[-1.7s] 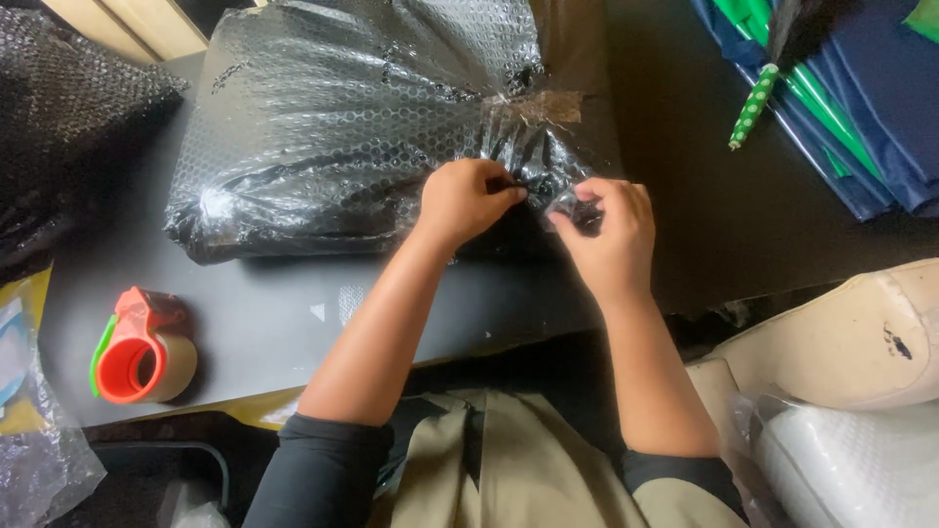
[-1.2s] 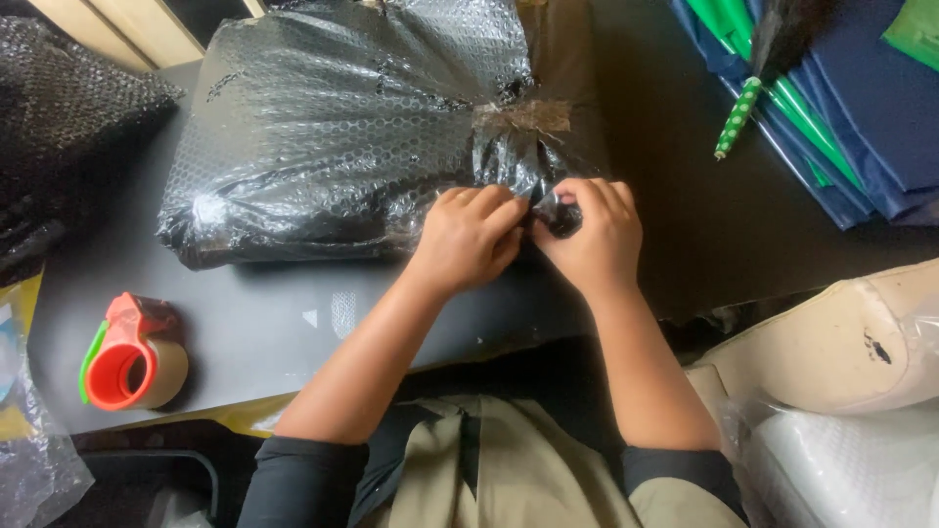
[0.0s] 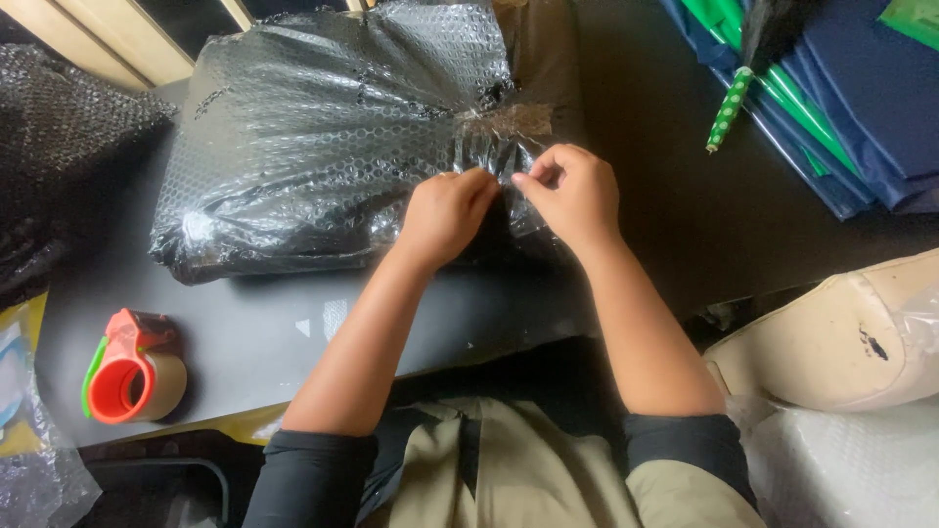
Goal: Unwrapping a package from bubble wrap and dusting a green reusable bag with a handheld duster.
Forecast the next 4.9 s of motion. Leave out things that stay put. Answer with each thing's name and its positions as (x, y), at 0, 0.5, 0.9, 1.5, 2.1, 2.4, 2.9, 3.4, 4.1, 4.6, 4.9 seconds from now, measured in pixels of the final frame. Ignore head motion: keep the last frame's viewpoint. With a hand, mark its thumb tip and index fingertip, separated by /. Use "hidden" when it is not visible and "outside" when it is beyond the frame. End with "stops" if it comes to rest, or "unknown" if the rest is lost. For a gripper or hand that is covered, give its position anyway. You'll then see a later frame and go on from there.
feather duster with green handle: (763, 35) (763, 35) (763, 35) (763, 35) (763, 35) (763, 35) (773, 6) outside (275, 127) (275, 145) outside
piece of clear tape: (514, 173) (527, 176) (528, 197) (541, 215) hidden hidden hidden hidden hidden hidden hidden
left hand: (495, 197)/(492, 190) (501, 220)/(505, 207) (502, 217)/(500, 211) (508, 211)/(501, 209) (494, 212)/(527, 173) (303, 184)/(298, 155) (200, 239)/(170, 224) (203, 264)/(157, 237) (268, 247)/(200, 238) (262, 252)/(201, 242) (269, 231)/(195, 208)
right hand: (520, 182)/(535, 181) (539, 174)/(543, 165) (539, 218)/(539, 210) (550, 267)/(558, 269) (529, 247)/(528, 200) (523, 240)/(526, 186) (706, 159)/(719, 126) (687, 78)/(688, 63) (481, 124)/(459, 108) (491, 121)/(466, 105) (553, 45)/(543, 17)

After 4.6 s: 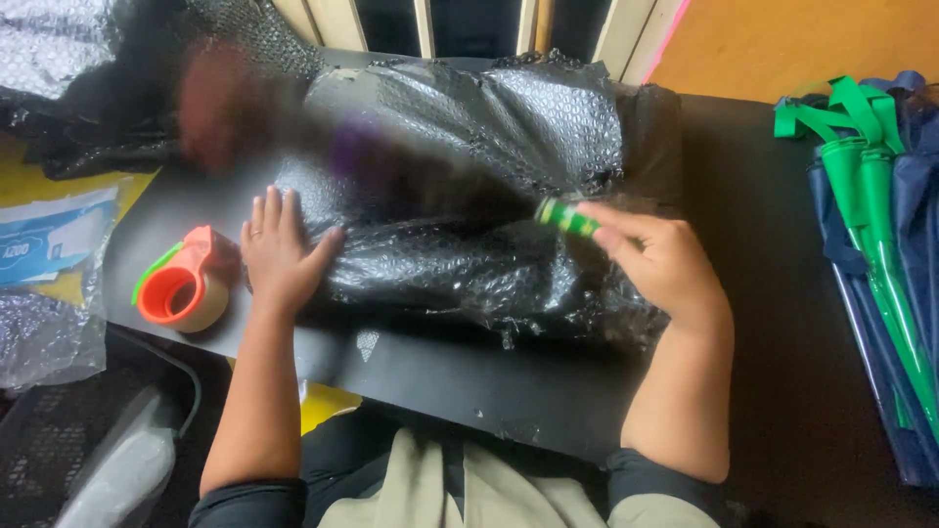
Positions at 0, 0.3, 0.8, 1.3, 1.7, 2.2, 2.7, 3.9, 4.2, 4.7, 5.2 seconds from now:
black bubble-wrapped package: (487, 198) (487, 198) (487, 198) (487, 198) (487, 198) (487, 198) (487, 198) (487, 198) (478, 204) (461, 232) (451, 244)
feather duster with green handle: (403, 164) (613, 79) (721, 83) (661, 108) (661, 112) (694, 112) (753, 141) (744, 228) (749, 206) stops
left hand: (338, 231)/(293, 196) (356, 222)/(306, 173) (583, 262)/(570, 199) (391, 240)/(363, 181) (373, 233)/(351, 188) (368, 234)/(349, 190) (363, 237)/(345, 192) (267, 236)/(257, 204) (243, 253)/(251, 235) outside (291, 238)/(250, 179)
right hand: (601, 227)/(585, 202) (692, 186)/(694, 156) (804, 217)/(813, 191) (744, 206)/(746, 186) (742, 205)/(745, 186) (773, 213)/(775, 193) (836, 251)/(831, 233) (781, 300)/(790, 305) (717, 249)/(696, 253) (867, 354)/(863, 283) (728, 289)/(766, 277)

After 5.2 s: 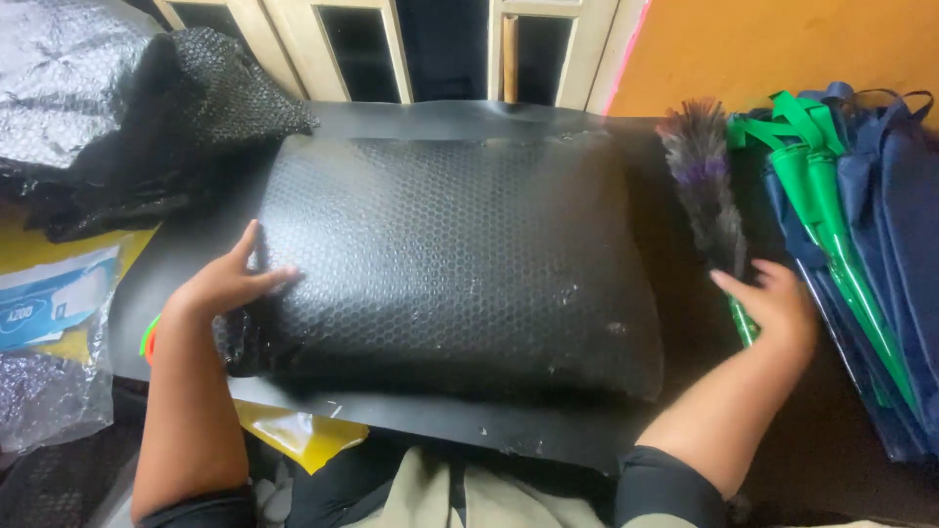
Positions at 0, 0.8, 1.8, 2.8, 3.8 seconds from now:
feather duster with green handle: (713, 213) (427, 296) (412, 248) (486, 239) (572, 249)
left hand: (297, 271)/(254, 221) (247, 235)/(260, 227) (241, 241)/(230, 258) (233, 256)/(235, 252) (224, 260)/(227, 254)
right hand: (706, 286)/(740, 273) (580, 274)/(566, 258) (556, 253)/(551, 234) (638, 253)/(628, 234) (735, 291)/(718, 263)

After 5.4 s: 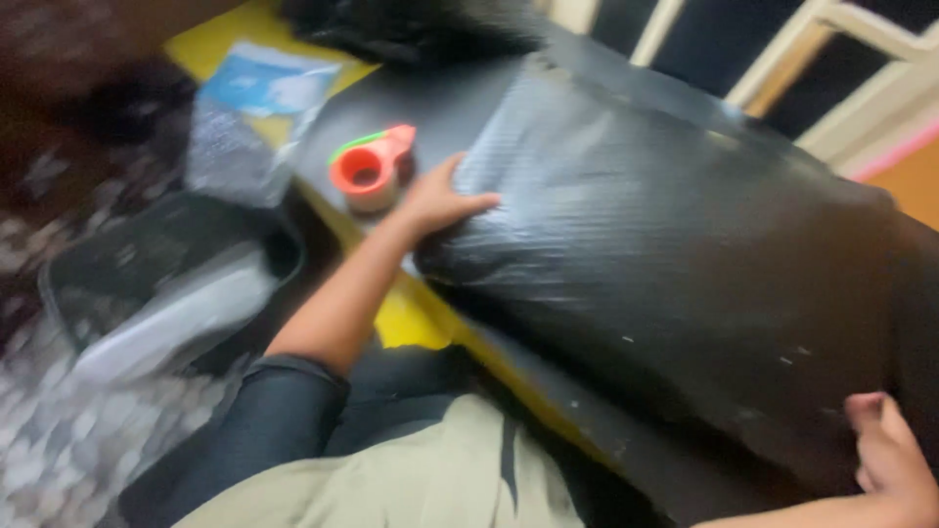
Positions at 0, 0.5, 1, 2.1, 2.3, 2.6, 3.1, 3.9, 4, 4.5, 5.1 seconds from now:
black bubble-wrapped package: (668, 271) (436, 203) (73, 404) hidden hidden hidden hidden hidden hidden hidden hidden
green reusable bag with clear pocket: hidden hidden hidden outside outside outside outside (639, 221) (640, 224) (662, 200) (624, 187)
left hand: (497, 201)/(466, 157) (160, 259)/(38, 173) outside (516, 261)/(525, 244) (482, 230)/(488, 220) unknown
right hand: (864, 390)/(850, 396) (697, 343)/(688, 325) (324, 355)/(301, 304) outside outside outside outside (545, 358)/(574, 351) (547, 358)/(599, 344) (533, 323)/(652, 290) (501, 296)/(568, 251)

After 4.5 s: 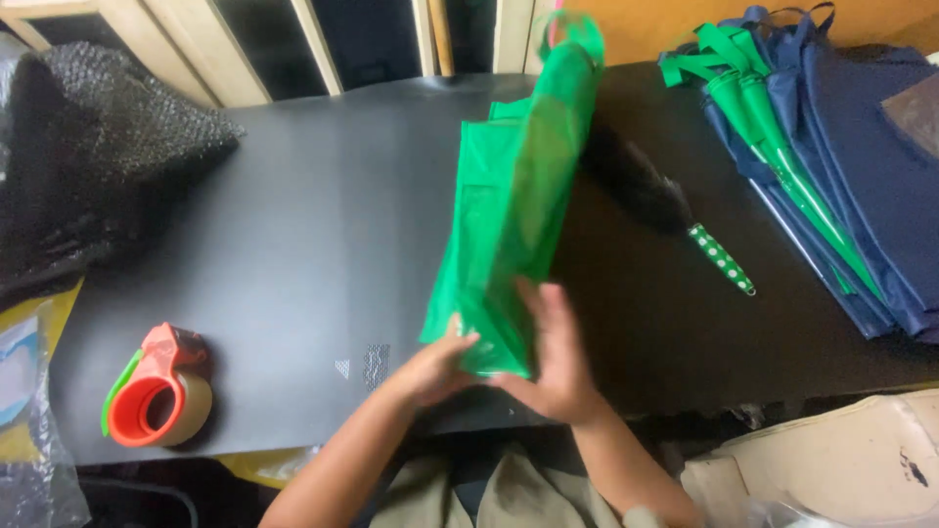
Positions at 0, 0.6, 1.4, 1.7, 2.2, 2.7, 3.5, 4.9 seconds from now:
feather duster with green handle: (653, 194) (653, 194) (653, 194) (653, 194) (653, 194) (653, 194) (582, 122) (401, 193)
green reusable bag with clear pocket: (506, 220) (461, 214) (432, 224) (448, 248) (439, 260) (447, 235) (438, 243) (438, 243)
left hand: (477, 330)/(468, 299) (429, 335)/(426, 330) (270, 336)/(236, 294) (268, 385)/(210, 349) (354, 385)/(314, 349) (357, 380)/(310, 349) (250, 354)/(250, 338) (334, 346)/(281, 317)
right hand: (498, 383)/(554, 280) (447, 370)/(462, 289) (653, 329)/(642, 283) (656, 390)/(611, 349) (619, 314)/(645, 272) (627, 271)/(619, 265) (610, 231)/(614, 202) (525, 256)/(513, 234)

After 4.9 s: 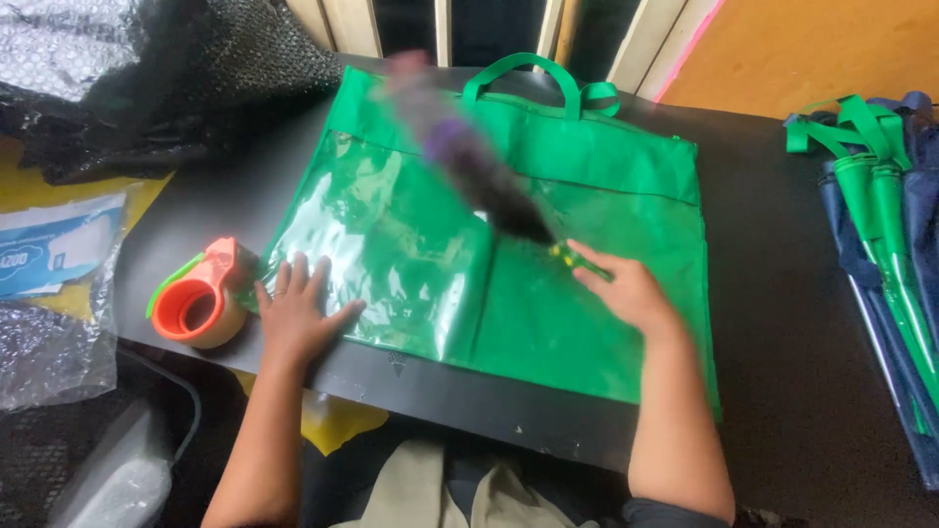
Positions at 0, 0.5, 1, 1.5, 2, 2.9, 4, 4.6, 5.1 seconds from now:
feather duster with green handle: (484, 179) (579, 179) (574, 183) (583, 194) (668, 210) (706, 216) (800, 242) stops
green reusable bag with clear pocket: (499, 242) (499, 242) (499, 242) (499, 242) (499, 242) (499, 242) (545, 97) (510, 198) (509, 220)
left hand: (367, 304)/(328, 261) (365, 304)/(326, 262) (364, 303)/(326, 263) (365, 303)/(327, 262) (361, 306)/(326, 259) (365, 304)/(327, 262) (313, 99)/(293, 92) (270, 164)/(303, 167) (323, 265)/(293, 226)
right hand: (579, 279)/(573, 253) (676, 283)/(671, 258) (680, 289)/(671, 266) (696, 306)/(690, 283) (744, 327)/(738, 310) (772, 323)/(774, 312) (838, 259)/(866, 241) (725, 276)/(722, 247) (787, 331)/(848, 326)

